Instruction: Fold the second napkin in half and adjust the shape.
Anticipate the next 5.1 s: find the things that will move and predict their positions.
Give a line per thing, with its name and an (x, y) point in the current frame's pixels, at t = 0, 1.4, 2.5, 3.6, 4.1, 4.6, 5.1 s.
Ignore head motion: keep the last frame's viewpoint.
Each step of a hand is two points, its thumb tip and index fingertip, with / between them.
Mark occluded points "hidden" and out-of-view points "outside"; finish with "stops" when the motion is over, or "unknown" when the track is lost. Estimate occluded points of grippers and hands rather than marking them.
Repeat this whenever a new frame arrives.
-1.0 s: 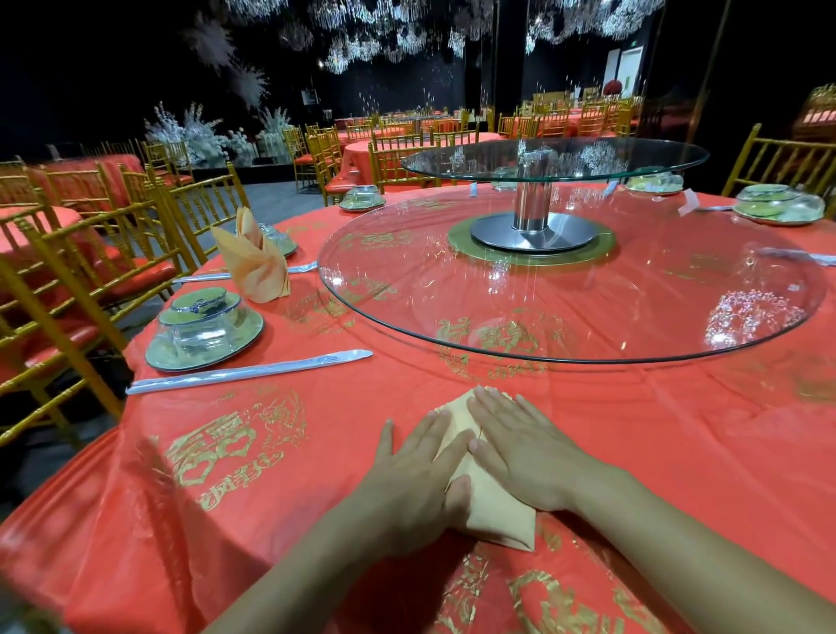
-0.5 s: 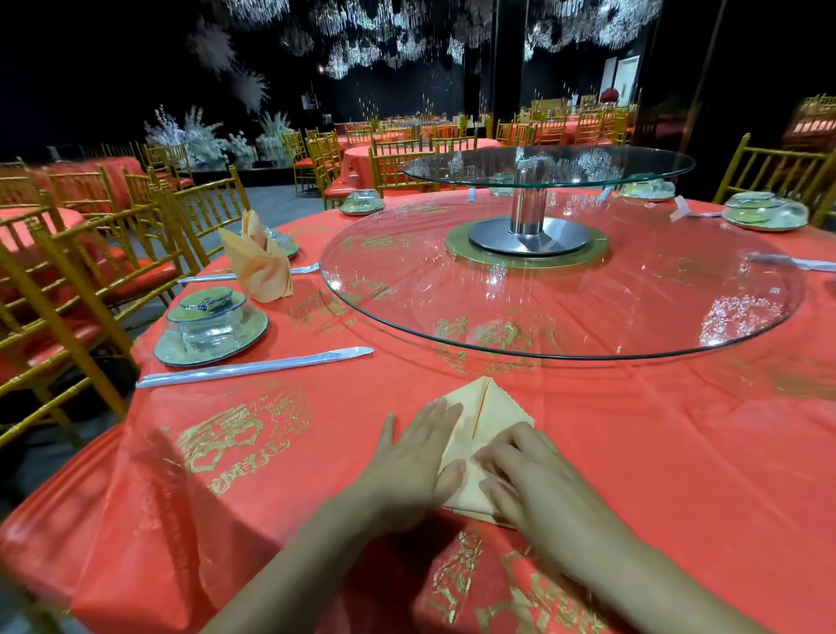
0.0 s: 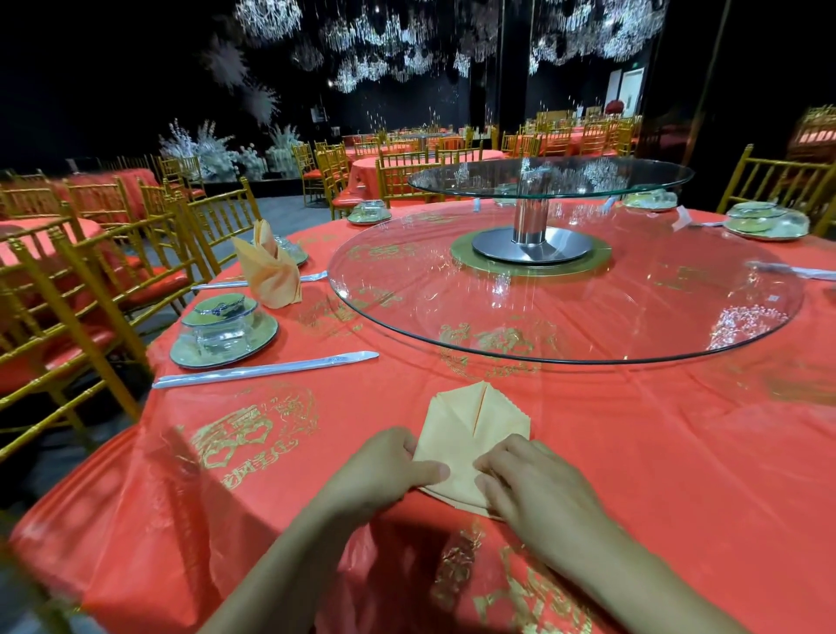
beige cloth napkin: (470, 447) (467, 371) (479, 376) (478, 382) (476, 382) (481, 377) (418, 321)
left hand: (454, 467)/(425, 459) (436, 402)/(429, 388) (461, 386)/(446, 382) (411, 386)/(438, 394) (411, 392)/(440, 406) (462, 431)/(447, 419) (400, 366)/(402, 358)
right hand: (471, 468)/(465, 460) (512, 425)/(518, 407) (499, 387)/(515, 403) (537, 385)/(513, 405) (530, 384)/(521, 433) (513, 406)/(515, 423) (448, 347)/(447, 360)

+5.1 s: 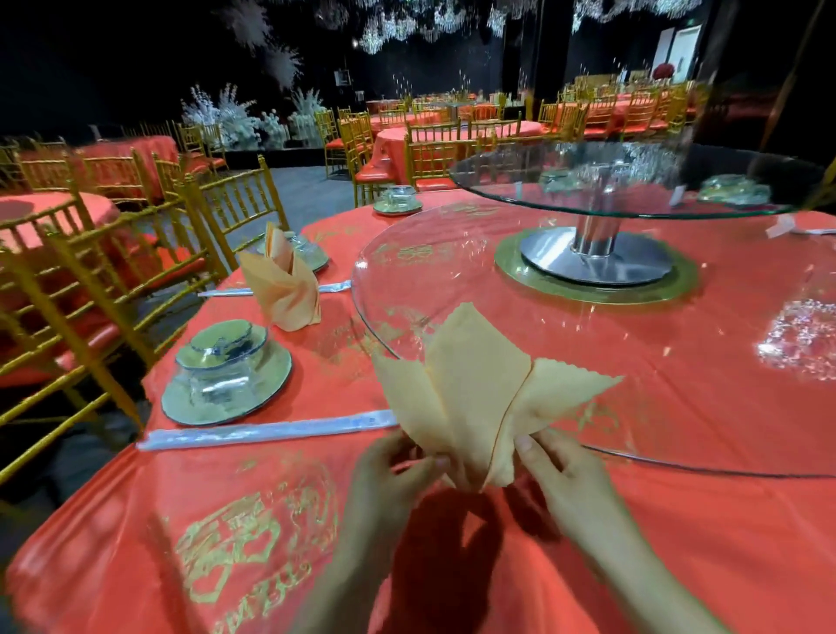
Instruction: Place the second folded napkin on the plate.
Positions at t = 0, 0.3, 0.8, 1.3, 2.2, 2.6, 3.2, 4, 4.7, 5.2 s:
beige cloth napkin: (475, 399) (447, 358) (359, 324) (168, 292) (99, 219) (52, 200) (131, 184) (273, 189) (341, 211) (338, 216)
left hand: (451, 468)/(451, 448) (432, 408)/(427, 399) (330, 351)/(340, 367) (100, 333)/(112, 339) (71, 252)/(56, 240) (33, 223)/(32, 222) (130, 206)/(123, 206) (270, 190)/(264, 192) (342, 214)/(341, 217) (336, 213)/(339, 218)
right hand: (515, 436)/(517, 464) (485, 393)/(473, 390) (391, 349)/(383, 366) (198, 328)/(166, 344) (102, 236)/(98, 257) (40, 212)/(52, 233) (114, 197)/(112, 209) (257, 203)/(267, 210) (326, 212)/(330, 221) (320, 223)/(330, 231)

